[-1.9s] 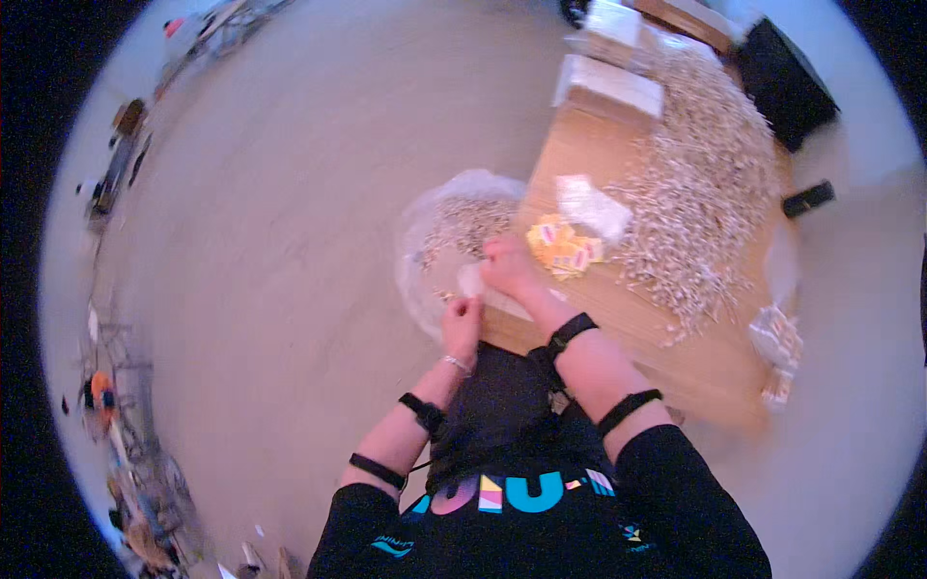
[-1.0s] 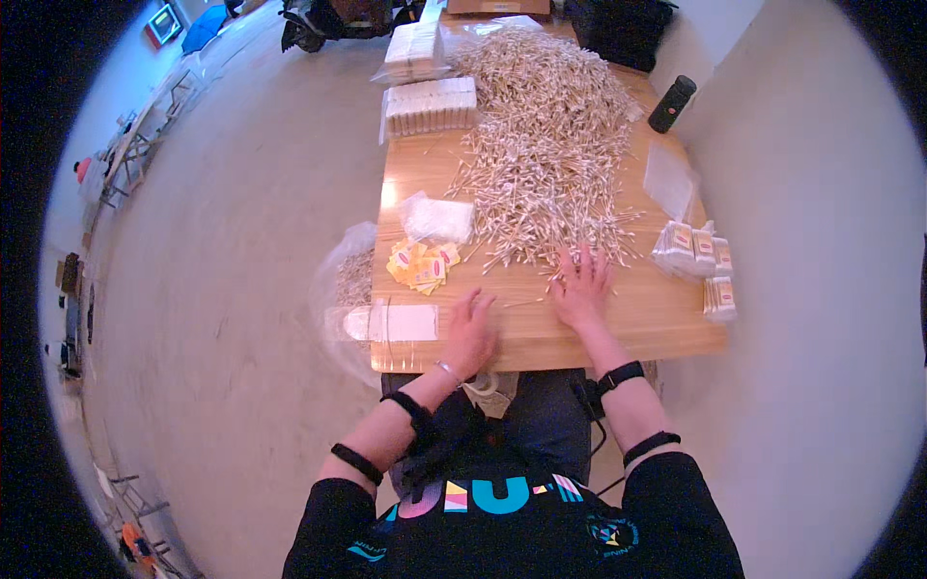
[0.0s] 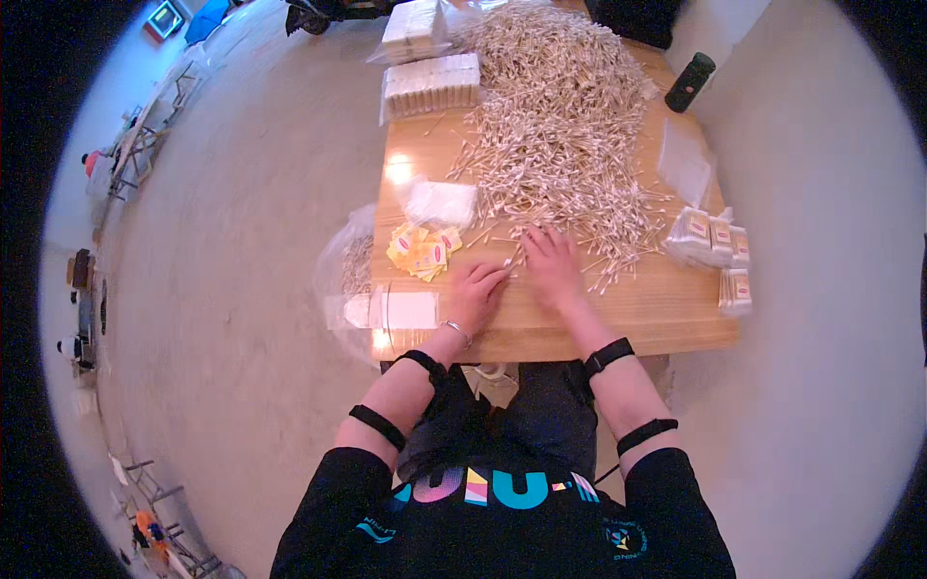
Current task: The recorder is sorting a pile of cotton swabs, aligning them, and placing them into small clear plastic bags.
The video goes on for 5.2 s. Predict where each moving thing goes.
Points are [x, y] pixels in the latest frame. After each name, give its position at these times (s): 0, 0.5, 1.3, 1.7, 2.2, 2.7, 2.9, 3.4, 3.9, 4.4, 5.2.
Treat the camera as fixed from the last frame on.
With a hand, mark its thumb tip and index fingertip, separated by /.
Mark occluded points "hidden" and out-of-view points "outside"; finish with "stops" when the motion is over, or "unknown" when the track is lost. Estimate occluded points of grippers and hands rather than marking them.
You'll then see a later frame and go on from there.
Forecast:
bunch of cotton swabs: [505, 268] [510, 284] [518, 287] [510, 285] [508, 284] [516, 284] [518, 280] [520, 287] [523, 285] [516, 280] [524, 284]
left hand: [500, 281]/[503, 273] [501, 294]/[510, 287] [511, 290]/[512, 268] [512, 294]/[513, 279] [494, 259]/[486, 234] [512, 278]/[514, 262] [517, 285]/[517, 269] [520, 298]/[519, 276] [519, 298]/[511, 262] [515, 297]/[513, 265] [532, 310]/[519, 262]
right hand: [535, 262]/[530, 236] [533, 258]/[546, 236] [557, 276]/[575, 264] [526, 250]/[548, 240] [529, 273]/[523, 268] [528, 282]/[523, 277] [528, 257]/[536, 251] [534, 248]/[539, 246] [558, 280]/[563, 259] [528, 281]/[532, 250] [543, 285]/[554, 255]

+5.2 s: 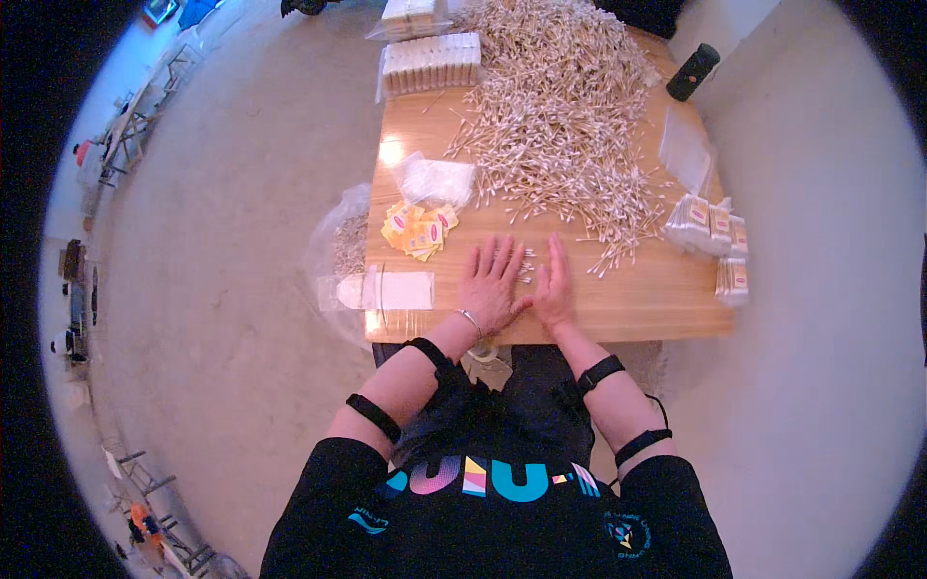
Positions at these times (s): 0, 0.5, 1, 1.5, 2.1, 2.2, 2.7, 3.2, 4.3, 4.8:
bunch of cotton swabs: [521, 266] [501, 254] [506, 269] [496, 267] stops
left hand: [529, 293]/[517, 244] [472, 258]/[465, 232] [466, 250]/[464, 229] [465, 249]/[469, 231] [471, 251]/[476, 231] [470, 250]/[475, 231] [475, 257]/[478, 236] [471, 253]/[475, 235] [503, 322]/[493, 279] [506, 318]/[489, 275]
right hand: [540, 267]/[552, 237] [491, 284]/[511, 238] [536, 260]/[551, 226] [516, 255]/[520, 227] [511, 256]/[509, 232] [510, 258]/[513, 231] [492, 300]/[511, 254] [485, 302]/[506, 254] [491, 298]/[506, 251] [488, 305]/[505, 252]

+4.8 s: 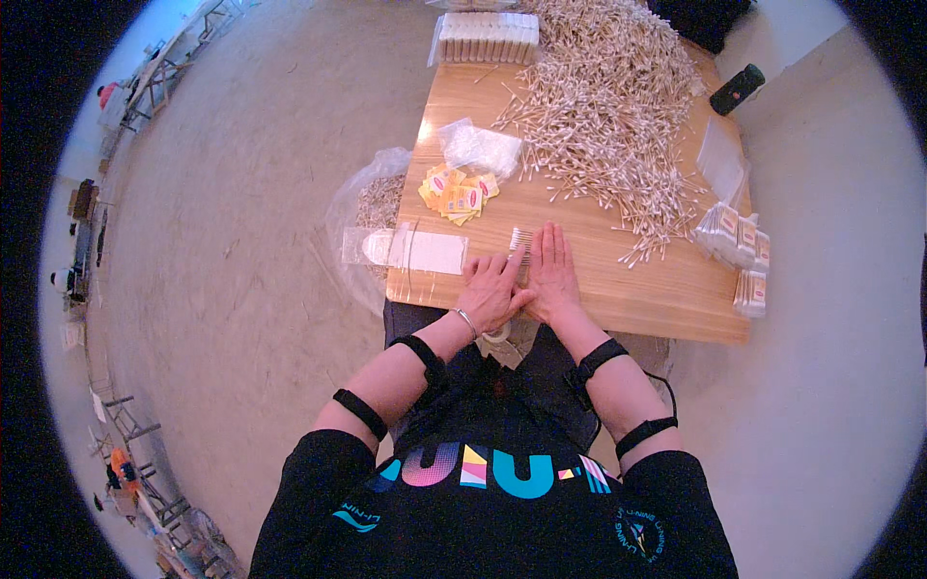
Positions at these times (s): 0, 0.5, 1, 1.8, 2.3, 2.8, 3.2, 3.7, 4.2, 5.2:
small clear plastic bag: [365, 248] [365, 248] [365, 248] [365, 248] [365, 248] [365, 248] [365, 248] [382, 245] [387, 249] [393, 247]
bunch of cotton swabs: [527, 248] [528, 248] [528, 249] [524, 250] [494, 253] [456, 256] [450, 257] [418, 250] [411, 250] [406, 249]
left hand: [534, 294]/[523, 250] [537, 287]/[525, 244] [534, 280]/[525, 242] [519, 265]/[511, 230] [480, 237]/[478, 219] [438, 231]/[447, 217] [434, 234]/[442, 218] [385, 265]/[392, 220] [392, 268]/[395, 231] [393, 235]/[395, 245]

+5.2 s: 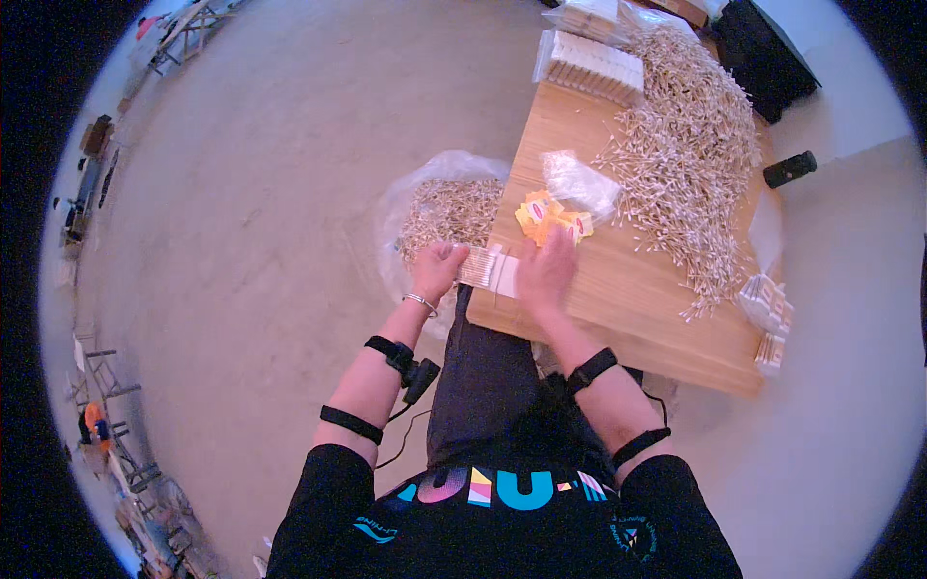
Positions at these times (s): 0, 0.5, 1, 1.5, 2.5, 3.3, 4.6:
yellow paper label: [579, 227] [578, 229] [577, 229] [582, 244] [494, 264] [482, 263] hidden
left hand: [466, 250]/[464, 260] [464, 249]/[464, 261] [464, 249]/[465, 259] [465, 251]/[459, 262] [469, 247]/[464, 256] [470, 246]/[467, 255] [481, 259]/[467, 222]
right hand: [519, 247]/[550, 226] [563, 236]/[582, 241] [568, 234]/[578, 244] [578, 243]/[585, 245] [504, 265]/[514, 260] [489, 261]/[497, 258] [610, 304]/[620, 287]

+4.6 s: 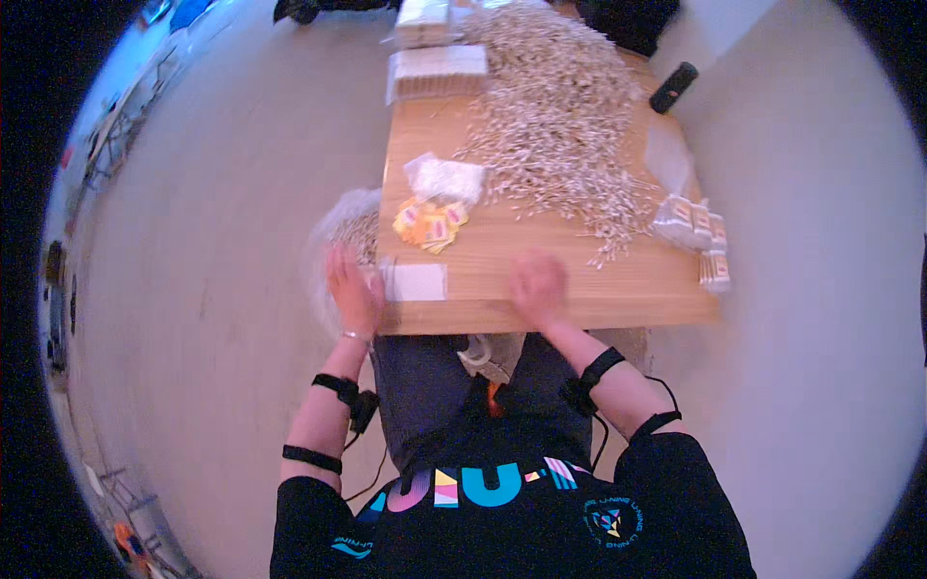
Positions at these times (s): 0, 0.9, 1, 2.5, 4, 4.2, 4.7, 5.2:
left hand: [379, 278]/[354, 249] [512, 265]/[515, 244] [510, 265]/[513, 245] [498, 262]/[500, 252] [500, 277]/[503, 264] [503, 273]/[500, 248] stops
right hand: [514, 280]/[516, 260] [572, 218]/[574, 198] [563, 221]/[564, 201] [555, 257]/[554, 233] [538, 249]/[538, 244] [517, 257]/[518, 250] [539, 253]/[537, 235] [540, 262]/[546, 234]

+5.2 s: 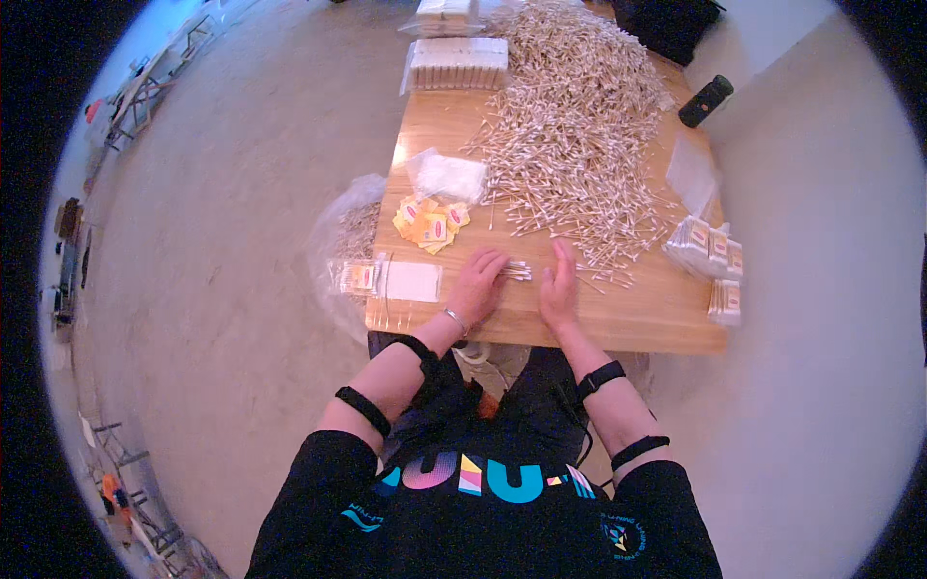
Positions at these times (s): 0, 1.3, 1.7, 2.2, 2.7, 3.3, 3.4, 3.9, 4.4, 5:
left hand: [505, 282]/[506, 258] [479, 257]/[474, 234] [477, 253]/[474, 234] [476, 253]/[473, 235] [473, 252]/[472, 233] [483, 251]/[486, 231] [482, 251]/[486, 233] unknown
right hand: [547, 270]/[556, 242] [493, 285]/[517, 240] [493, 283]/[521, 239] [490, 290]/[516, 243] [503, 281]/[513, 251] [523, 258]/[530, 235] [519, 257]/[527, 235] [529, 247]/[532, 244] [519, 272]/[523, 255] [497, 293]/[519, 250]

